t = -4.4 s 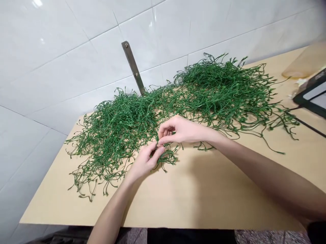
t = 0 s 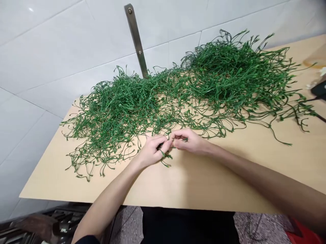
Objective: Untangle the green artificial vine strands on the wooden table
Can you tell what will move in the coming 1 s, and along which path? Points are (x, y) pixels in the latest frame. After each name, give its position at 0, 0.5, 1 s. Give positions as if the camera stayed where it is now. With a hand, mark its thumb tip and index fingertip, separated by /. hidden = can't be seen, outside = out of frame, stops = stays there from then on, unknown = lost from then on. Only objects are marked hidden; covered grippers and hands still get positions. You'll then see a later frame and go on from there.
right hand: (167, 143)/(173, 147) (171, 136)/(184, 145) (189, 111)/(179, 129)

